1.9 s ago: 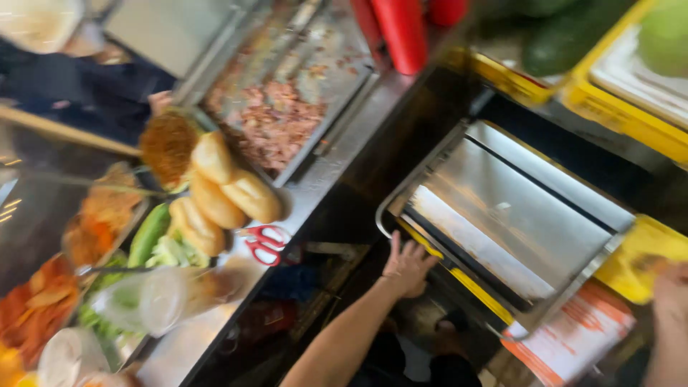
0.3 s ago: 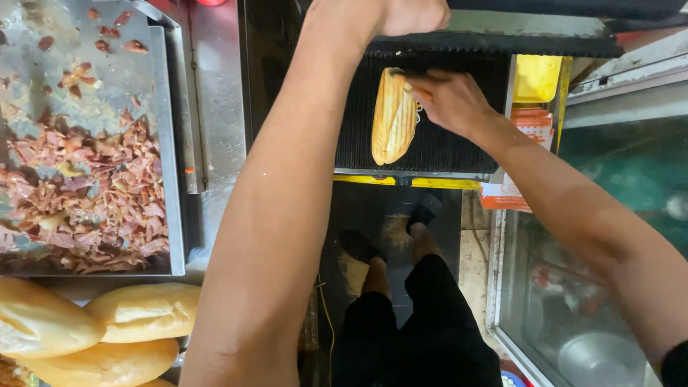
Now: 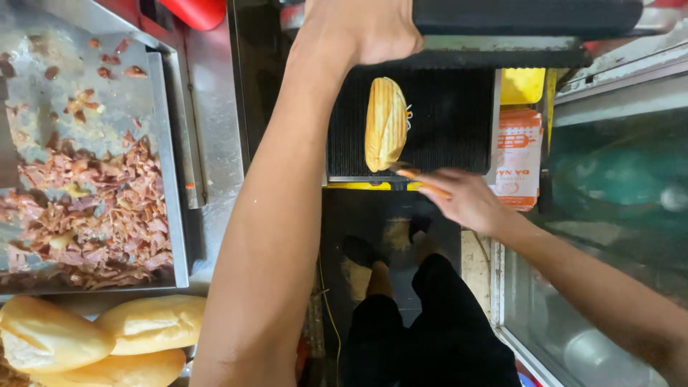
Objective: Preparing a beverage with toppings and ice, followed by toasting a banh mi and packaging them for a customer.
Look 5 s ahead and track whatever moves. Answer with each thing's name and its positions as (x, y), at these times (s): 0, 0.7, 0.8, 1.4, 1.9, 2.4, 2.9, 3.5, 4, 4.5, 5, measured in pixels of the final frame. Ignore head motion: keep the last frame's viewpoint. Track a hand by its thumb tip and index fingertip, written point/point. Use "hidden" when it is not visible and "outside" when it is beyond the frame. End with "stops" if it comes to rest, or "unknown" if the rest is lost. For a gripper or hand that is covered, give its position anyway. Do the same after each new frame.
steel sandwich press lid with black handle: (462, 30) (403, 115) (398, 116) (401, 107) (401, 107) (401, 107) (401, 107) (410, 110) (448, 82) (480, 68) (454, 99)
toasted banh mi with grill marks: (386, 124) hidden hidden hidden hidden hidden hidden hidden (398, 156) (394, 139) (444, 208)
basting brush with wooden handle: (421, 182) (512, 86) stops
white and orange paper sandwich bag: (517, 159) (518, 160) (516, 160) (603, 194) outside outside outside (384, 229) (407, 169) (425, 142) (410, 187)
metal tongs: hidden hidden hidden hidden hidden outside outside (470, 292) (420, 211) (405, 189) (464, 261)
left hand: (407, 44)/(400, 25) (382, 222)/(377, 206) (381, 223)/(374, 209) (601, 233)/(557, 177) outside outside outside (383, 228)/(372, 217) (395, 171)/(373, 156) (392, 148)/(387, 132) (392, 198)/(376, 193)
right hand: (427, 185)/(416, 164) (527, 183)/(545, 189) (528, 188)/(542, 195) (576, 147)/(561, 131) outside outside outside (503, 319)/(486, 300) (438, 237)/(427, 230) (413, 214)/(407, 205) (481, 302)/(474, 284)

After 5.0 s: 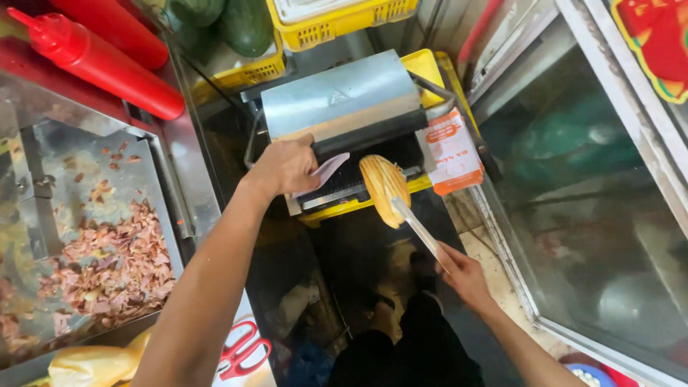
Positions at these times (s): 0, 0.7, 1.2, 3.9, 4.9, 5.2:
steel sandwich press lid with black handle: (340, 103) (348, 141) (358, 149) stops
toasted banh mi with grill marks: (385, 190) (406, 201) (317, 207) hidden outside outside
white and orange paper sandwich bag: (329, 169) (354, 233) (160, 228) hidden outside outside
metal tongs: (419, 229) (484, 237) (418, 169) hidden (139, 269) (139, 269)
clear plastic carrier bag: hidden hidden hidden hidden (273, 170) (215, 236)
left hand: (318, 180)/(307, 182) (354, 227)/(341, 232) (207, 251)/(212, 254) outside (208, 188)/(217, 171) (186, 214)/(197, 182)
right hand: (443, 256)/(437, 246) (529, 257)/(512, 245) (480, 160)/(447, 156) unknown

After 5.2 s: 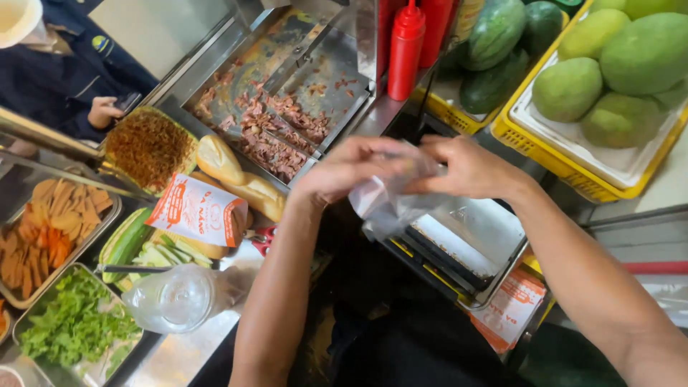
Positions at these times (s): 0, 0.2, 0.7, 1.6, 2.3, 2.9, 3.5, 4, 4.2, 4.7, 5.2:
toasted banh mi with grill marks: (206, 213) (206, 213) (206, 213) (206, 213) (205, 219) (267, 385) outside outside (294, 314) (243, 248) hidden
white and orange paper sandwich bag: (198, 210) (198, 210) (198, 210) (198, 210) (200, 217) (261, 385) outside outside (295, 313) (243, 249) (70, 284)
clear plastic carrier bag: (389, 193) (419, 139) (414, 186) (275, 355) (248, 382) outside outside outside (286, 292) (243, 228) (66, 287)
lidded drink cup with straw in a clear bag: (188, 298) (188, 298) (188, 298) (188, 298) (188, 298) (188, 298) (188, 298) (188, 298) (182, 288) (202, 284) (211, 299)
left hand: (396, 172)/(412, 163) (365, 158)/(381, 144) (350, 203)/(397, 175) (208, 379)/outside outside outside outside outside (133, 341)/(60, 357) (130, 300)/(128, 322) (142, 334)/(134, 329)
right hand: (413, 184)/(415, 148) (427, 114)/(421, 123) (429, 135)/(421, 139) (296, 328)/(263, 274) (214, 216)/(241, 195) (260, 348)/(265, 366) outside (244, 386)/(226, 360) (270, 263)/(269, 244) (207, 152)/(211, 164) (56, 257)/(77, 269)

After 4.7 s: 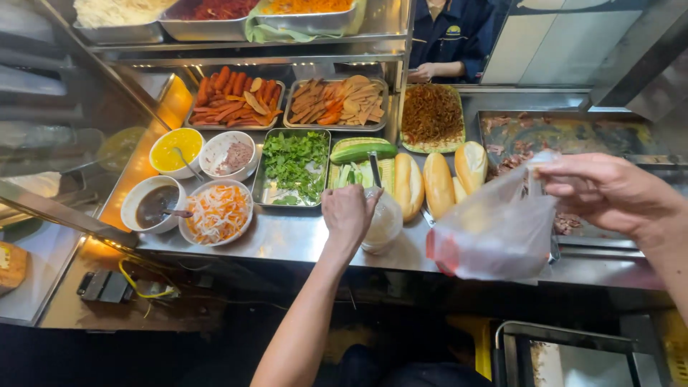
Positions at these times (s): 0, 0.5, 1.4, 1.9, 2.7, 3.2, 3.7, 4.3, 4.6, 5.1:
white and orange paper sandwich bag: (478, 242) (414, 154) (371, 208) (409, 111) (445, 20) (442, 35) hidden hidden hidden hidden
clear plastic carrier bag: (497, 231) (417, 155) (401, 187) (482, 70) (454, 9) (442, 21) hidden hidden hidden hidden
lidded drink cup with straw in a clear bag: (380, 221) (394, 239) (443, 218) (492, 105) (463, 11) (448, 19) hidden hidden hidden hidden
left hand: (380, 189)/(362, 198) (416, 222)/(404, 213) (429, 148)/(421, 95) (472, 78)/(445, 6) (327, 227)/(312, 227) (327, 228)/(316, 228) (320, 227)/(315, 229) (302, 240)/(317, 246) (306, 251)/(317, 258) (226, 344)/(242, 344)
right hand: (551, 166)/(537, 174) (445, 137)/(430, 152) (446, 173)/(442, 157) (498, 32)/(497, 29) outside outside unknown

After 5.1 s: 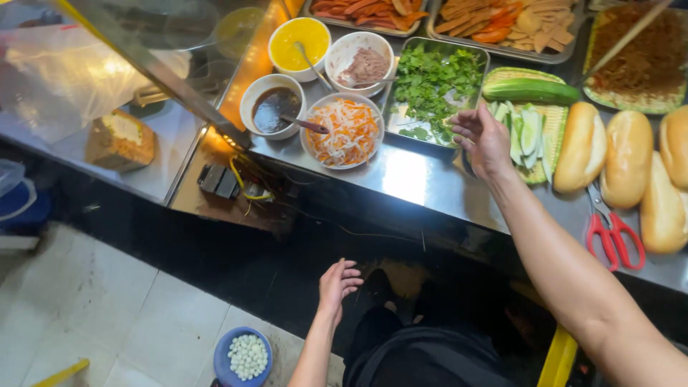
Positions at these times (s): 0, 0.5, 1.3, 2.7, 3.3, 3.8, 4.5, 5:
left hand: (343, 262)/(354, 264) (268, 314)/(286, 303) (281, 225)/(296, 244) (609, 381)/(634, 380) (480, 351)/(492, 351) (256, 280)/(258, 281) outside unknown
right hand: (485, 103)/(465, 115) (282, 125)/(277, 139) (458, 355)/(454, 343) (572, 367)/(581, 358) (522, 331)/(517, 317) (192, 260)/(186, 259) outside outside

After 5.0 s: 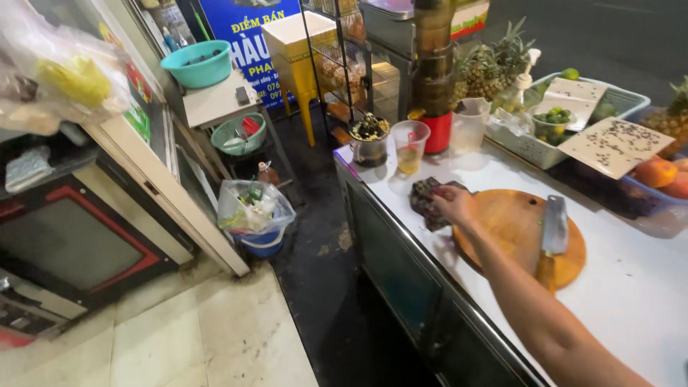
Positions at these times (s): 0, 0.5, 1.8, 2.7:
right hand: (433, 197)/(435, 193) (392, 196)/(392, 186) outside outside

